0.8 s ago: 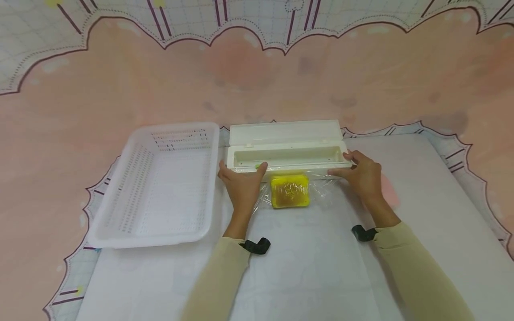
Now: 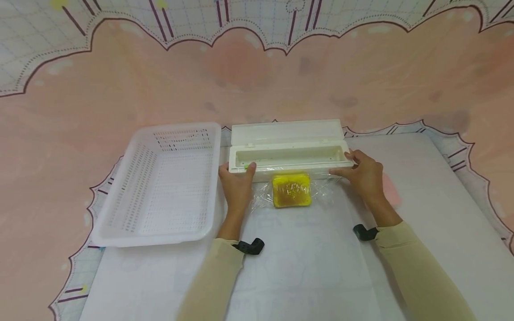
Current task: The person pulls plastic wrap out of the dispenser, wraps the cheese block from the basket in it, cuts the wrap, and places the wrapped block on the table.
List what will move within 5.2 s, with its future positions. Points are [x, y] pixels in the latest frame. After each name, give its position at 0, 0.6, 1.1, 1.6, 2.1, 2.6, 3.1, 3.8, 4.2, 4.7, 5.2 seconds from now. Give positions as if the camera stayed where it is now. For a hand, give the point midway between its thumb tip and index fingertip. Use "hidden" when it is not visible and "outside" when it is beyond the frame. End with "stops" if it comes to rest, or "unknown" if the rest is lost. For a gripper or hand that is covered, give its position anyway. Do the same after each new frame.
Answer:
yellow cheese block in plastic wrap: [292, 190] [292, 190] [292, 190] [292, 190] [292, 190] [292, 191] [293, 196] [293, 216] stops
green cutter slider of the wrap dispenser: [247, 168] [236, 168] stops
left hand: [237, 163] [233, 163] [230, 163] [229, 162] [266, 179] [273, 182] [274, 189] [269, 217] [258, 205] [262, 207] [270, 202]
right hand: [333, 165] [332, 164] [332, 164] [335, 160] [310, 174] [300, 182] [302, 187] [298, 198] [307, 202] [297, 211] [297, 211]

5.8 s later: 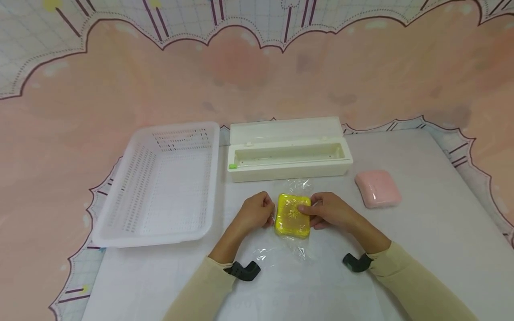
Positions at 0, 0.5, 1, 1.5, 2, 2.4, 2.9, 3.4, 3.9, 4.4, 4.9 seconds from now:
left hand: [268, 207] [277, 205] [274, 200] [275, 200] [267, 223] [277, 246] [281, 245] [282, 236] [281, 220] [276, 217] [282, 238]
right hand: [297, 209] [296, 210] [296, 209] [296, 209] [302, 214] [297, 240] [292, 249] [288, 229] [287, 229] [290, 231] [294, 232]

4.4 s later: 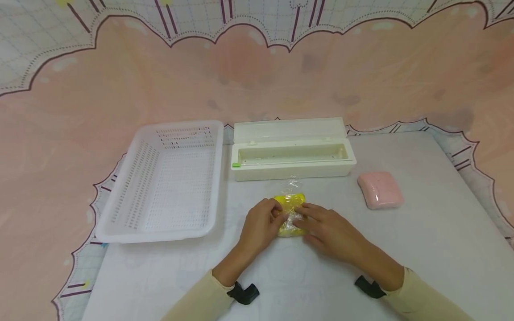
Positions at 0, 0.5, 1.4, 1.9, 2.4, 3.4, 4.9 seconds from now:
yellow cheese block in plastic wrap: [290, 215] [290, 214] [291, 215] [291, 213] [292, 212] [292, 209] [293, 202]
left hand: [280, 216] [285, 237] [279, 225] [275, 218] [279, 216] [275, 217] [274, 204]
right hand: [293, 231] [297, 232] [298, 229] [305, 229] stops

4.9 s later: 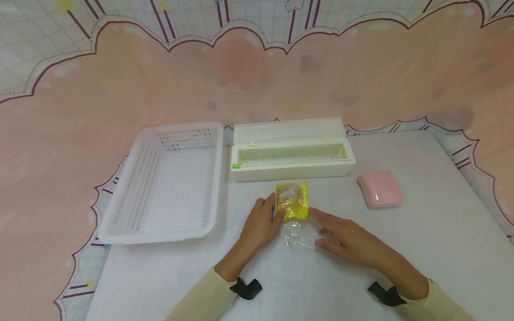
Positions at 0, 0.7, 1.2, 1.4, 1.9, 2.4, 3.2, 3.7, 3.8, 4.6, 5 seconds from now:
yellow cheese block in plastic wrap: [292, 202] [293, 202] [293, 204] [293, 205] [295, 211] [293, 211] [295, 211] [296, 216] [296, 220] [314, 205] [337, 190]
left hand: [273, 204] [283, 230] [288, 235] [290, 231] [287, 217] [283, 212] [280, 218] [284, 218] [284, 218] [298, 200] [319, 188]
right hand: [307, 227] [299, 226] [296, 234] [297, 234] [294, 217] [293, 218] [292, 224] [295, 221] [296, 219] [318, 199] [341, 190]

